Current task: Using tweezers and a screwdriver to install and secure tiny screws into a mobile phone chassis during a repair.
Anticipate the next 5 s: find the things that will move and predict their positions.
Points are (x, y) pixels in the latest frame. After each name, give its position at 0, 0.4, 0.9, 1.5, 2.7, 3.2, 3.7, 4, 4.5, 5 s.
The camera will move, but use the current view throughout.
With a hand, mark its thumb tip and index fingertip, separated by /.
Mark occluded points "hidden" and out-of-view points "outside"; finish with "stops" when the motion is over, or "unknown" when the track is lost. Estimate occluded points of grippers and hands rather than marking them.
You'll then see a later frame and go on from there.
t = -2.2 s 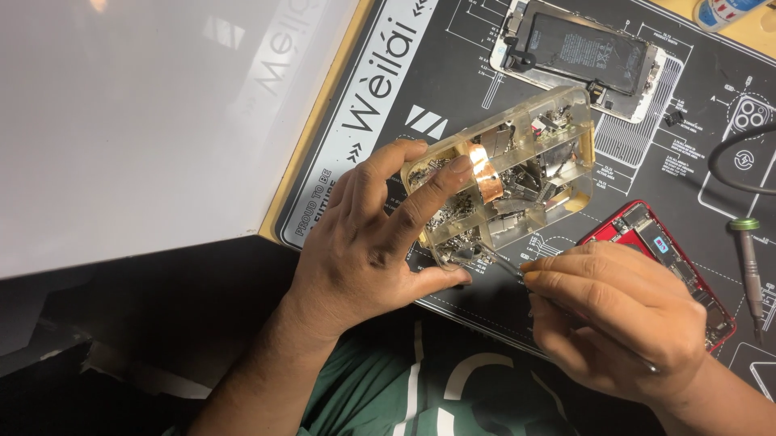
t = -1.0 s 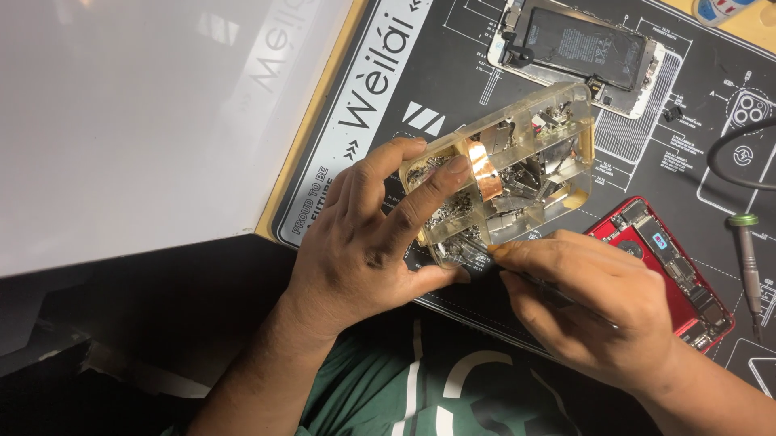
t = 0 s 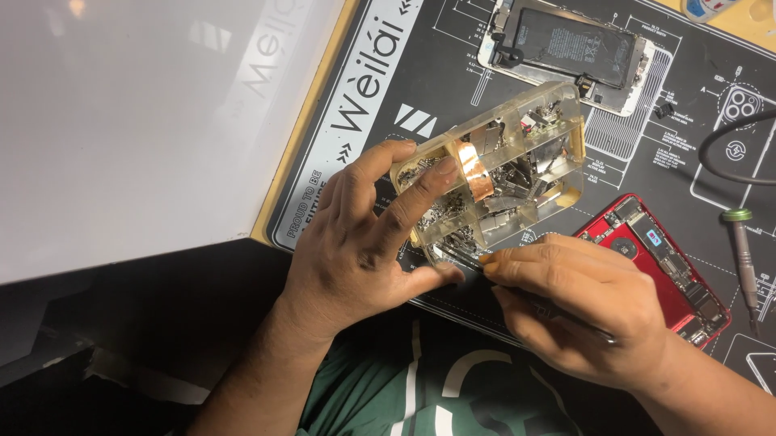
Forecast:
black tweezers: (526, 294) (508, 287) (504, 297) (541, 283) (593, 278) outside outside outside outside (538, 297)
left hand: (461, 279)/(444, 172) (468, 275)/(444, 171) (460, 271)/(445, 173) (466, 271)/(445, 171) (461, 279)/(446, 162) (454, 281)/(437, 158) (452, 281)/(431, 156) (452, 279)/(436, 159) (450, 275)/(444, 151) (454, 276)/(444, 180)
right hand: (498, 295)/(495, 279) (483, 288)/(480, 268) (477, 288)/(478, 274) (510, 277)/(506, 263) (561, 276)/(550, 263) outside outside outside outside (514, 294)/(510, 283)

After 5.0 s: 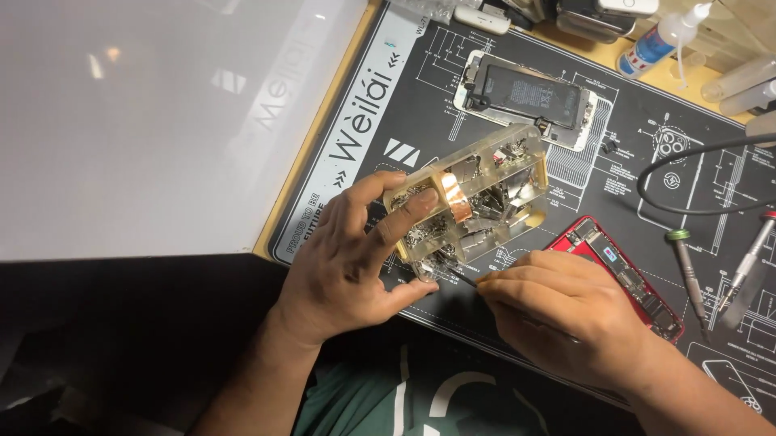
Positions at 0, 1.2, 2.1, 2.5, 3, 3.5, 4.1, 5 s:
black tweezers: (509, 303) (508, 296) (528, 285) (541, 284) (523, 283) (533, 286) (534, 287) (518, 301)
right hand: (489, 302)/(485, 291) (492, 300)/(482, 283) (505, 289)/(504, 273) (520, 289)/(509, 276) (503, 289)/(495, 272) (512, 290)/(501, 277) (510, 288)/(504, 274) (495, 305)/(487, 287)

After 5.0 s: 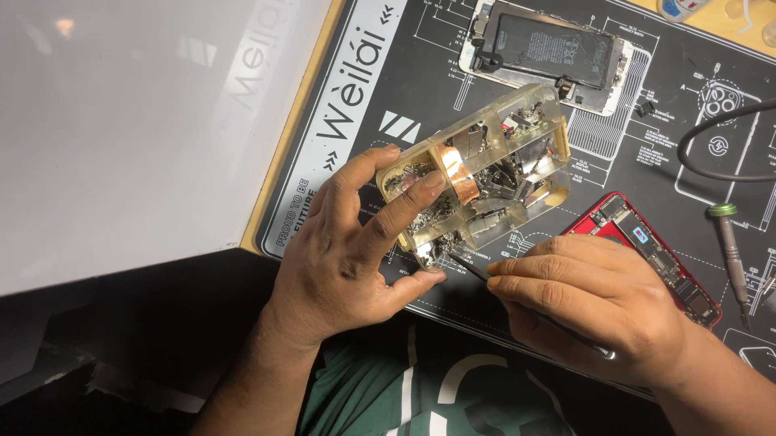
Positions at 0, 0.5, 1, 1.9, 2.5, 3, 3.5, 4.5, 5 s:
clear plastic compartment box of parts: (474, 176) (474, 176) (471, 177) (452, 172) (451, 172) (434, 163) (438, 150) stops
black tweezers: (531, 304) (527, 299) (588, 308) (694, 202) (686, 200) outside outside outside outside
left hand: (445, 281)/(432, 186) (447, 281)/(433, 185) (445, 281)/(429, 183) (433, 259)/(409, 146) (431, 260)/(407, 141) (420, 240)/(382, 122) (455, 230)/(429, 124) (627, 180)/(622, 175) (541, 250)/(558, 263)
right hand: (504, 309)/(495, 288) (501, 303)/(492, 283) (545, 295)/(540, 285) (664, 200)/(652, 196) (661, 203)/(646, 192) outside outside outside (774, 318)/outside

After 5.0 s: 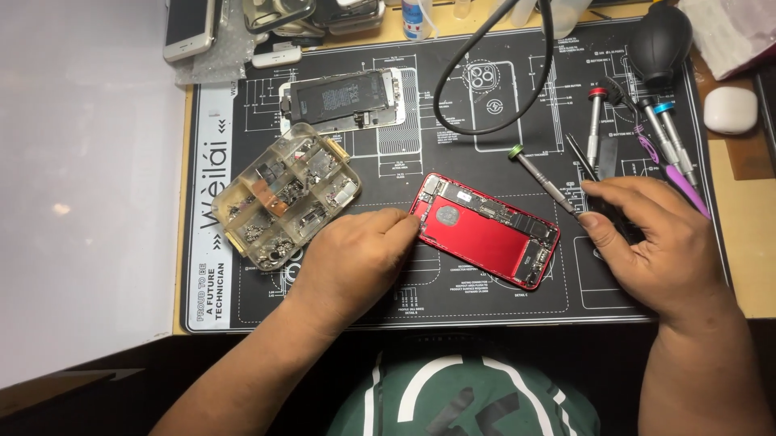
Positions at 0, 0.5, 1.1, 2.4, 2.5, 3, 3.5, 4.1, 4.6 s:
black tweezers: (599, 187) (598, 186) (597, 184) (597, 185) (597, 186) (596, 184) (577, 191) (567, 195) (567, 195)
left hand: (385, 239)/(394, 244) (386, 240)/(399, 238) (406, 226)/(408, 221) (415, 215)/(408, 218) (411, 214)/(401, 216) (418, 220)/(409, 222) (406, 214)/(402, 214) (403, 216)/(408, 216) (362, 227)/(365, 209)
right hand: (586, 214)/(587, 186) (583, 214)/(587, 186) (582, 215)/(586, 186) (581, 215)/(588, 188) (581, 217)/(588, 188) (581, 215)/(587, 186) (580, 214)/(581, 192) (428, 214)/(423, 219) (413, 208)/(419, 222)

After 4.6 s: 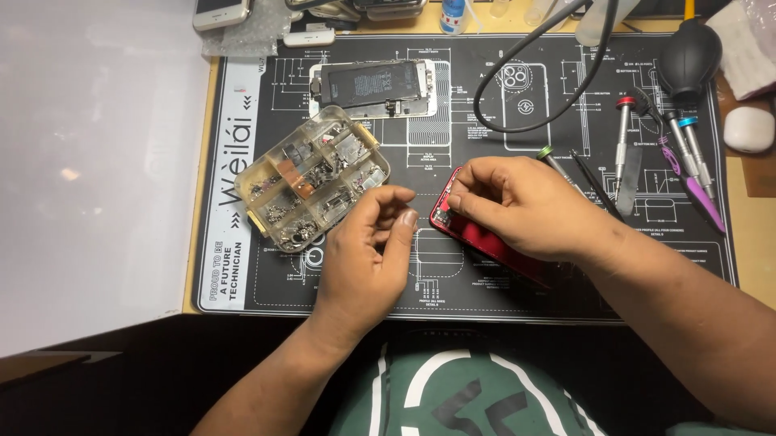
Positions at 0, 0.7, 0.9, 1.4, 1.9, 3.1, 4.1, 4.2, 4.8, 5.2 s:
silver screwdriver with red cap: (621, 143) (621, 143) (621, 143) (621, 143) (621, 143) (621, 143) (678, 104) (743, 80) (497, 127) (487, 105)
tiny metal bracket: (447, 200) hidden hidden hidden (443, 215) stops
left hand: (407, 212)/(408, 194) (416, 229)/(415, 217) (421, 236)/(426, 226) (429, 236)/(432, 222) (437, 233)/(433, 219) (436, 236)/(440, 221) (432, 241)/(437, 219) stops
right hand: (455, 198)/(458, 212) (444, 202)/(449, 213) (444, 204)/(450, 212) (444, 202)/(451, 209) (453, 211)/(458, 212) (454, 211)/(450, 210) (702, 67)/(716, 75) (723, 85)/(733, 68) (464, 144)/(459, 138) (450, 122)/(447, 120)

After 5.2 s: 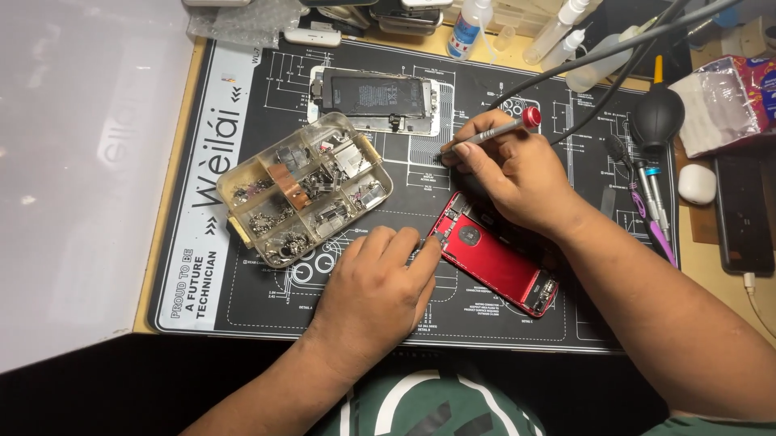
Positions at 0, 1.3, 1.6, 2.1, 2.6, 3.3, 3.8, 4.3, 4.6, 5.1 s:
silver screwdriver with red cap: (492, 133) (523, 208) (508, 216) (516, 220) (518, 224) (560, 209) (518, 205) (503, 214) (500, 216) (474, 215)
left hand: (430, 263)/(433, 244) (442, 271)/(441, 234) (442, 275)/(446, 257) (445, 275)/(441, 265) (444, 275)/(439, 268) (416, 251)/(423, 235) (441, 267)/(455, 244) (439, 269)/(455, 239) (434, 271)/(453, 238) (432, 268)/(439, 264)
right hand: (460, 146)/(454, 143) (500, 222)/(487, 218) (488, 227)/(476, 230) (497, 233)/(484, 232) (496, 241)/(480, 235) (525, 223)/(518, 214) (493, 219)/(489, 210) (484, 225)/(473, 218) (480, 229)/(473, 217) (455, 230)/(455, 223)

